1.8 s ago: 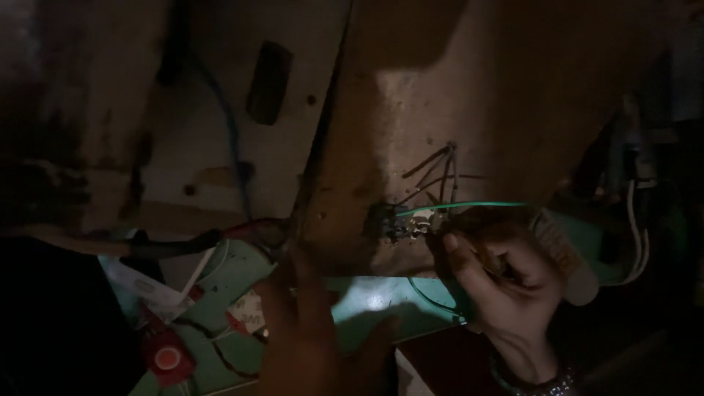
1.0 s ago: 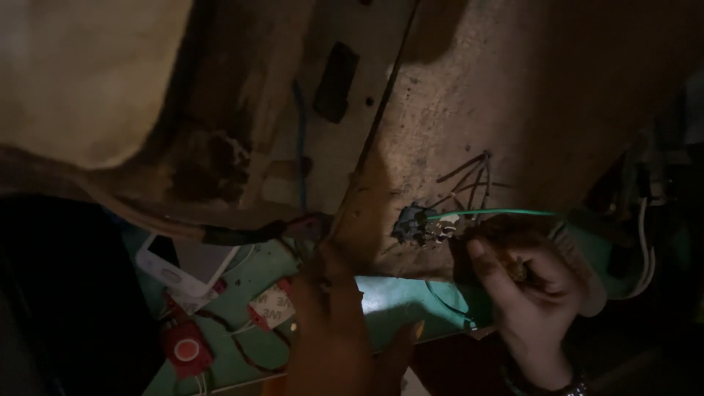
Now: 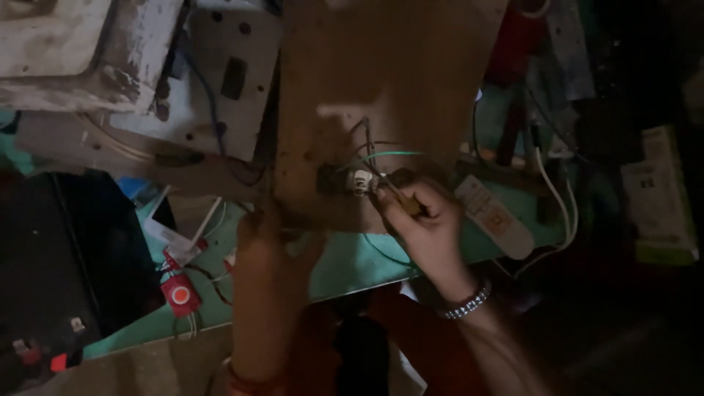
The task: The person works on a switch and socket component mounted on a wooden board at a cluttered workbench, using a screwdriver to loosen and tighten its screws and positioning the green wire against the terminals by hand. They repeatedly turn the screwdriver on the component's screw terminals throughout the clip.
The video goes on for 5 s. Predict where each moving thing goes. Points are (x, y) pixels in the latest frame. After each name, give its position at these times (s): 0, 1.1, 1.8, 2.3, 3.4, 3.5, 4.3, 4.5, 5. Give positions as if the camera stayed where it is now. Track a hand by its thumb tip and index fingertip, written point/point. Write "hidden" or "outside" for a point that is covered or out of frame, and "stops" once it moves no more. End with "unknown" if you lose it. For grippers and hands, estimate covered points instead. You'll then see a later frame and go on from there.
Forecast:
wooden board with mounted switch terminals and green wire: (380, 82) (380, 98) (366, 100) (371, 100) (377, 91) (376, 91) (382, 99) (382, 99) (388, 111)
yellow-handled screwdriver: (403, 198) (407, 201) (393, 198) (394, 199) (434, 218) (435, 220) (475, 202) (458, 197) (422, 187)
short thin wire piece: hidden hidden hidden hidden (387, 197) (387, 198) (410, 205) (393, 198) (380, 191)
left hand: (321, 234)/(285, 203) (292, 221)/(275, 215) (296, 211)/(266, 197) (355, 198)/(347, 182) (373, 198)/(365, 188) (375, 196)/(367, 187) (393, 205)/(396, 205) (352, 195)/(350, 191) (367, 200)/(354, 185)
right hand: (384, 195)/(392, 204) (387, 196)/(399, 208) (372, 193)/(381, 205) (372, 194)/(382, 204) (399, 211)/(400, 204) (402, 210)/(404, 205) (426, 212)/(434, 210) (415, 201)/(417, 197) (393, 195)/(390, 190)

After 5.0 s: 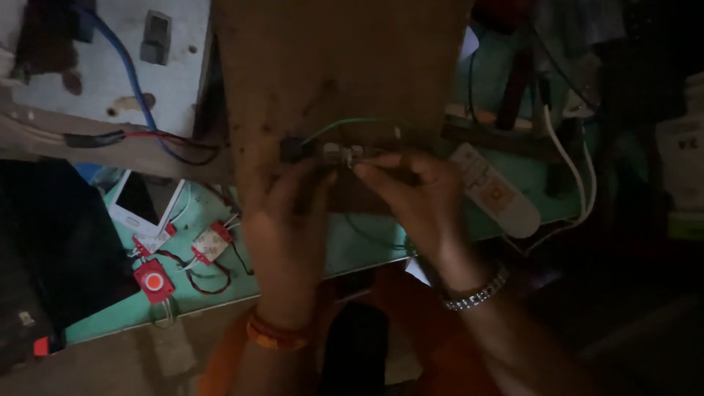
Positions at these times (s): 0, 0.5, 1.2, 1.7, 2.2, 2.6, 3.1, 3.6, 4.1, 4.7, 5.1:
wooden board with mounted switch terminals and green wire: (341, 66) (347, 66) (344, 67) (341, 63) (337, 62) (335, 66) (340, 68) (345, 66) (335, 68) (334, 40) (325, 29)
yellow-handled screwdriver: (400, 160) (398, 157) (397, 157) (388, 162) (396, 168) (405, 156) (400, 160) (404, 162) (397, 165) (408, 157) (423, 153)
left hand: (330, 178)/(313, 161) (332, 175)/(322, 160) (331, 174)/(321, 159) (328, 175)/(320, 160) (325, 174)/(317, 160) (325, 174)/(315, 160) (328, 173)/(319, 159) (329, 173)/(320, 161) (325, 174)/(317, 159) (239, 157)/(221, 154) (248, 201)/(245, 183)
right hand: (365, 171)/(363, 164) (364, 169)/(361, 160) (362, 171)/(360, 163) (359, 169)/(358, 160) (362, 167)/(363, 164) (365, 166)/(361, 160) (363, 164)/(360, 161) (366, 167)/(364, 163) (365, 167)/(360, 164) (369, 157)/(369, 153) (378, 141)/(384, 139)

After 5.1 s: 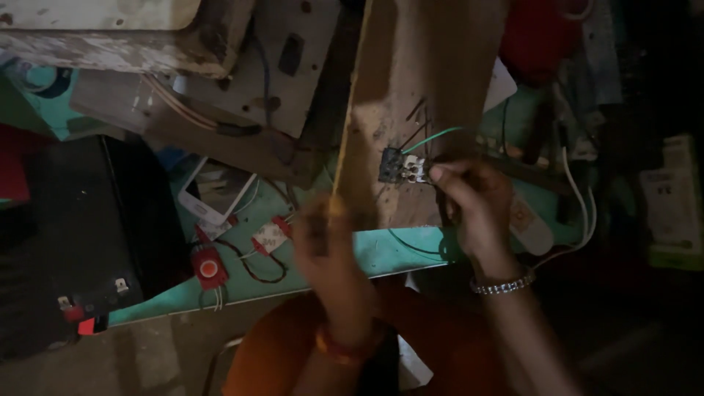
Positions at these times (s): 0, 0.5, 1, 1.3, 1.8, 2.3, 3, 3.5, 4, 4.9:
wooden board with mounted switch terminals and green wire: (424, 82) (428, 86) (423, 74) (455, 43) (479, 4) (475, 40) (426, 71) (431, 73) (432, 62) (439, 46)
yellow-handled screwdriver: (479, 184) (502, 181) (528, 177) (546, 237) (497, 254) (489, 243) (536, 177) (527, 179) (515, 157) (469, 197)
left hand: (341, 208)/(332, 193) (378, 186)/(374, 169) (364, 186)/(363, 177) (366, 209)/(343, 187) (382, 203)/(371, 171) (368, 309)/(346, 277) (329, 163)/(344, 159) (323, 169)/(338, 155) (345, 168)/(347, 149) (412, 219)/(418, 203)
right hand: (437, 172)/(442, 170) (441, 176)/(444, 173) (518, 181)/(527, 175) (518, 200)/(520, 208) (461, 210)/(473, 208) (449, 209)/(463, 203) (512, 149)/(516, 146) (511, 157)/(513, 155) (508, 139)/(506, 140) (437, 210)/(440, 207)

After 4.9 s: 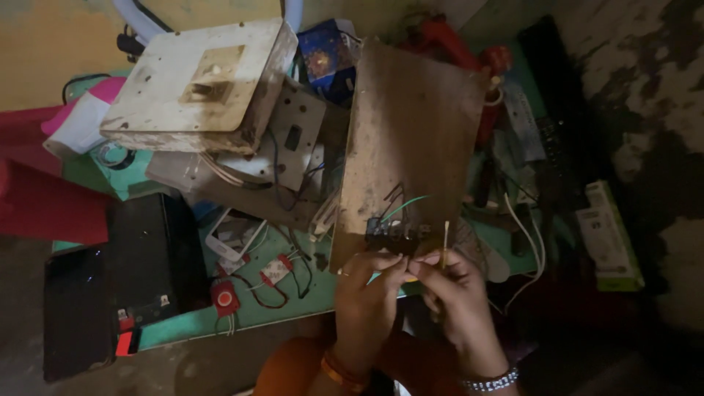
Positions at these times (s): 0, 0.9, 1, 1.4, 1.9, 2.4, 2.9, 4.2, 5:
wooden board with mounted switch terminals and green wire: (412, 160) (430, 153) stops
yellow-handled screwdriver: (443, 255) (468, 263) (463, 262) (463, 263) (462, 263) (461, 266) (460, 264) (456, 251) (458, 252)
short thin wire piece: (408, 259) (396, 162) stops
left hand: (401, 271)/(404, 260) (384, 181)/(382, 177) stops
right hand: (421, 265)/(423, 263) (481, 264)/(480, 260) (477, 262)/(476, 259) (470, 272)/(477, 260) (461, 276)/(471, 263) (460, 279)/(471, 269) (468, 272)/(483, 264) (470, 260)/(493, 245) (477, 267)/(494, 252)

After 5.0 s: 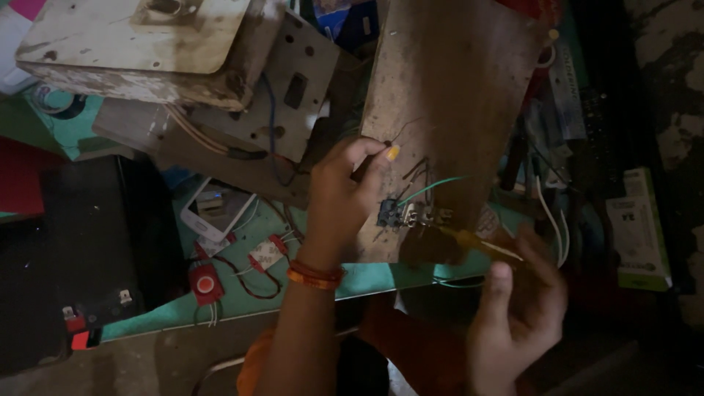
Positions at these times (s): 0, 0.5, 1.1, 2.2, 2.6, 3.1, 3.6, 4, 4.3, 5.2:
wooden board with mounted switch terminals and green wire: (449, 119) (449, 118) (450, 118) (449, 119) (447, 120) (444, 121) (442, 123) (438, 124) (435, 124) (439, 131)
yellow-handled screwdriver: (477, 243) (480, 245) (478, 245) (478, 244) (479, 241) (460, 243) (444, 244) (445, 243) (449, 247) (479, 267)
short thin wire piece: (404, 128) (404, 127) (406, 127) (406, 128) (405, 127) (403, 129) (401, 132) (399, 133) (399, 132) (435, 198)
left hand: (390, 154)/(384, 150) (386, 155)/(383, 149) (387, 155)/(384, 149) (390, 154)/(386, 149) (389, 152)/(385, 149) (386, 157)/(384, 150) (383, 158)/(382, 153) (383, 159)/(380, 153) (381, 159)/(380, 154) (420, 220)/(406, 232)
right hand: (501, 263)/(523, 245) (492, 257)/(524, 245) (496, 259)/(554, 246) (495, 263)/(535, 243) (498, 247)/(531, 229) (552, 264)/(572, 258) (419, 229)/(425, 226) (416, 228)/(426, 224) (413, 231)/(428, 221) (457, 247)/(462, 226)

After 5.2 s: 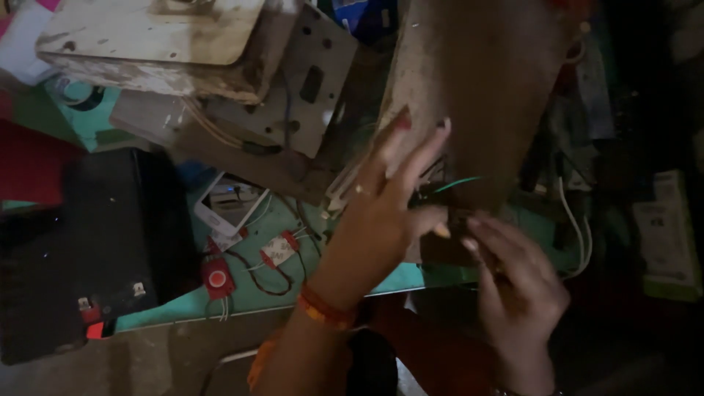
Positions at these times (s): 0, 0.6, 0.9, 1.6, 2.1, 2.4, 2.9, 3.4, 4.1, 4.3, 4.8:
wooden board with mounted switch terminals and green wire: (471, 119) (471, 119) (471, 119) (459, 121) (460, 123) (460, 123) (460, 123) (465, 125) (460, 124) (457, 123) (465, 123)
yellow-handled screwdriver: (498, 267) (526, 272) (515, 275) (494, 254) (483, 247) (483, 245) (486, 244) (487, 241) (483, 239) (478, 240) (482, 243)
short thin wire piece: (454, 192) (478, 239) (472, 241) (449, 229) (442, 230) (441, 228) (443, 228) (445, 227) (439, 227) (435, 226) hidden
left hand: (437, 215)/(422, 227) (460, 233)/(477, 212) (444, 234)/(467, 227) (380, 173)/(363, 150) (377, 175)/(368, 160) (380, 173)/(369, 159) (379, 175)/(368, 161) (380, 175)/(371, 159) (378, 175)/(366, 158) (375, 176)/(366, 160) (382, 174)/(372, 158)
right hand: (475, 245)/(483, 223) (483, 249)/(489, 237) (474, 253)/(480, 242) (456, 244)/(459, 236) (452, 239)/(454, 228) (451, 239)/(452, 229) (454, 238)/(455, 230) (455, 236)/(455, 225) (456, 233)/(452, 227) (443, 233)/(443, 223) (451, 229)/(452, 219)

